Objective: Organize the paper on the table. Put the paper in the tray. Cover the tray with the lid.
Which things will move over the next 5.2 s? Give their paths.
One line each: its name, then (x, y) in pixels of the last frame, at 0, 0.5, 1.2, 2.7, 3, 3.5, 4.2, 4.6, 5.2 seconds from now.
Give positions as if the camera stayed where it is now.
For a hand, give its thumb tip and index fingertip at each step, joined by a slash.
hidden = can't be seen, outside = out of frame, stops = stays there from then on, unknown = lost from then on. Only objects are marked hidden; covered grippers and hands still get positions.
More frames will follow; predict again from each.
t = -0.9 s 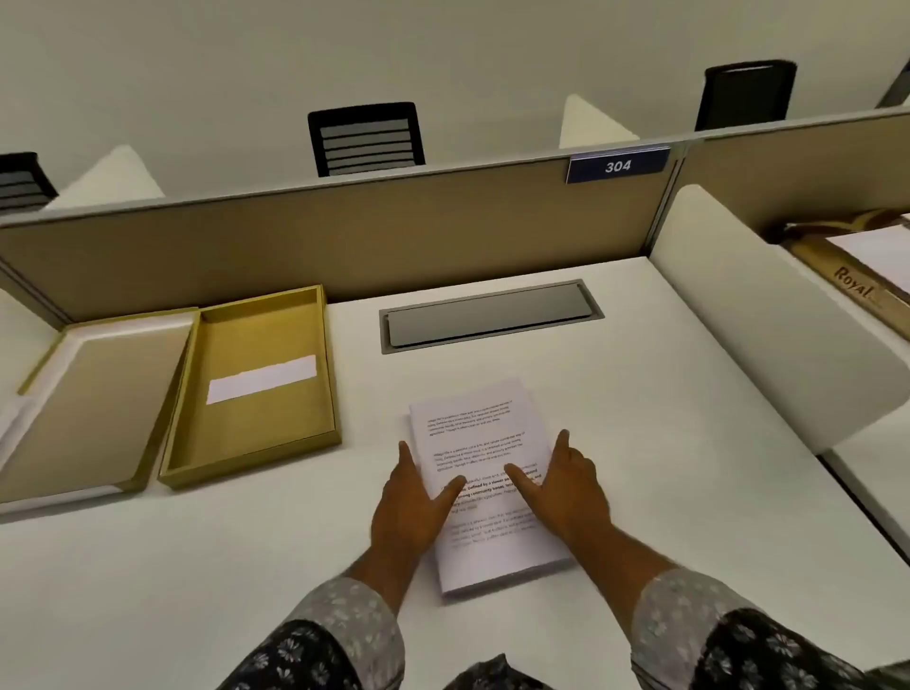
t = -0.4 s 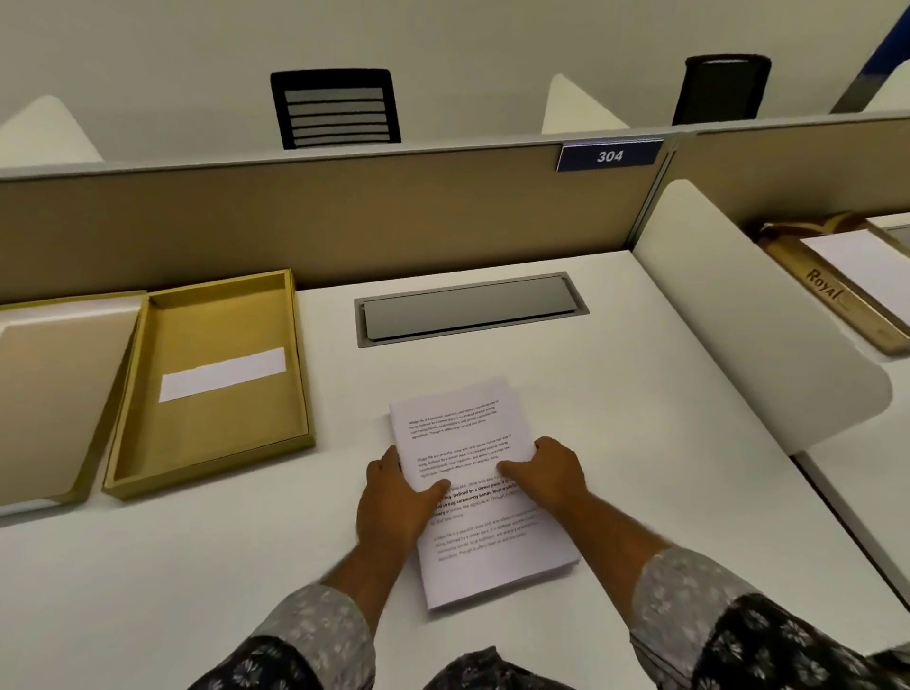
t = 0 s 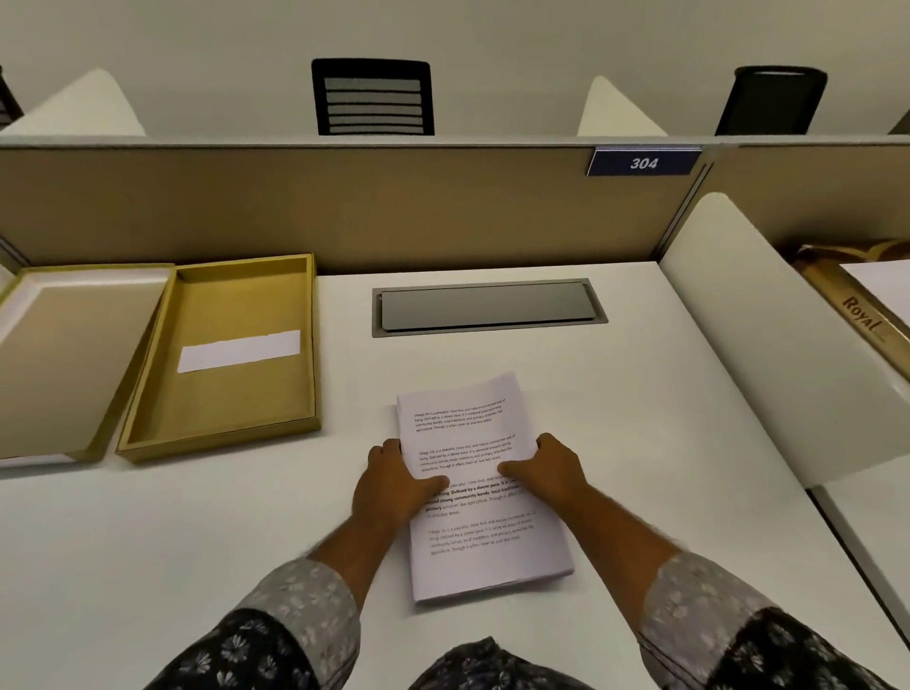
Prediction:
stack of printed paper: (476, 481) (477, 480) (476, 480) (479, 486) (441, 471) (271, 417) (226, 347) (221, 345) (194, 346)
left hand: (449, 480)/(406, 451) (448, 484)/(405, 456) (421, 468)/(402, 444) (442, 547)/(446, 528) (404, 547)/(399, 520) (236, 477)/(236, 458) (201, 387)/(204, 385) (190, 381)/(185, 380) (86, 437)/(53, 427)
right hand: (498, 470)/(526, 454) (493, 467)/(514, 447) (527, 477)/(526, 455) (544, 534)/(525, 505) (499, 536)/(496, 503) (338, 474)/(342, 457) (284, 376)/(298, 379) (274, 383)/(286, 384) (236, 412)/(260, 373)

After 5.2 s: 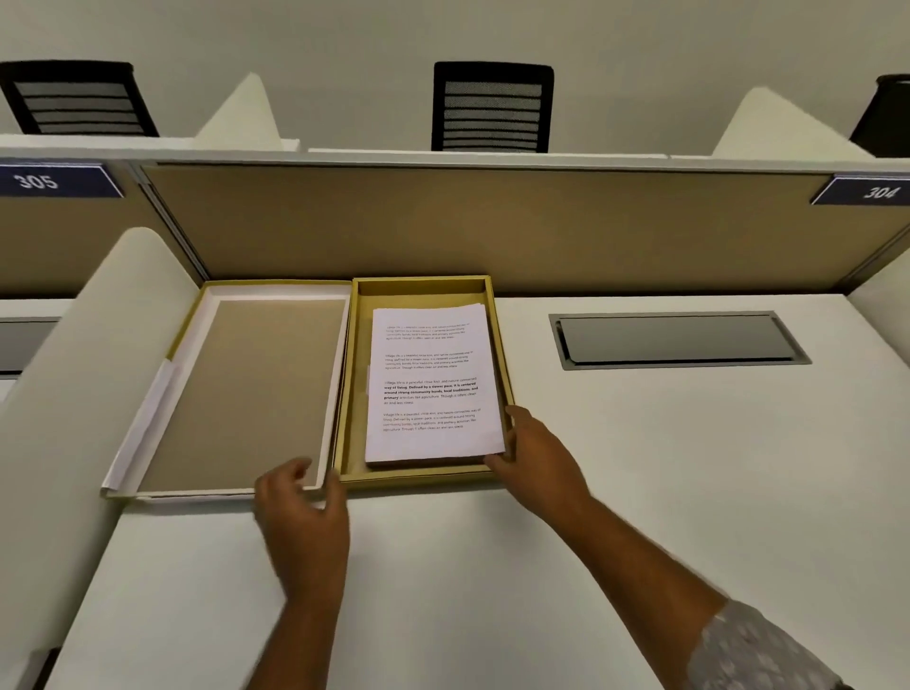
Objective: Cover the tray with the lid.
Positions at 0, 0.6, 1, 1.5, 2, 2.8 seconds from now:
gold-edged box lid: (239, 388) (237, 385) (251, 351) (406, 378) (431, 395) (430, 372)
left hand: (333, 480)/(303, 468) (281, 486)/(256, 491) (320, 489)/(261, 474) (378, 528)/(379, 485) (349, 484)/(339, 463) (383, 401)/(345, 371)
right hand: (482, 460)/(496, 415) (475, 480)/(478, 431) (470, 461)/(472, 421) (500, 434)/(514, 413) (519, 486)/(525, 456) (506, 423)/(522, 390)

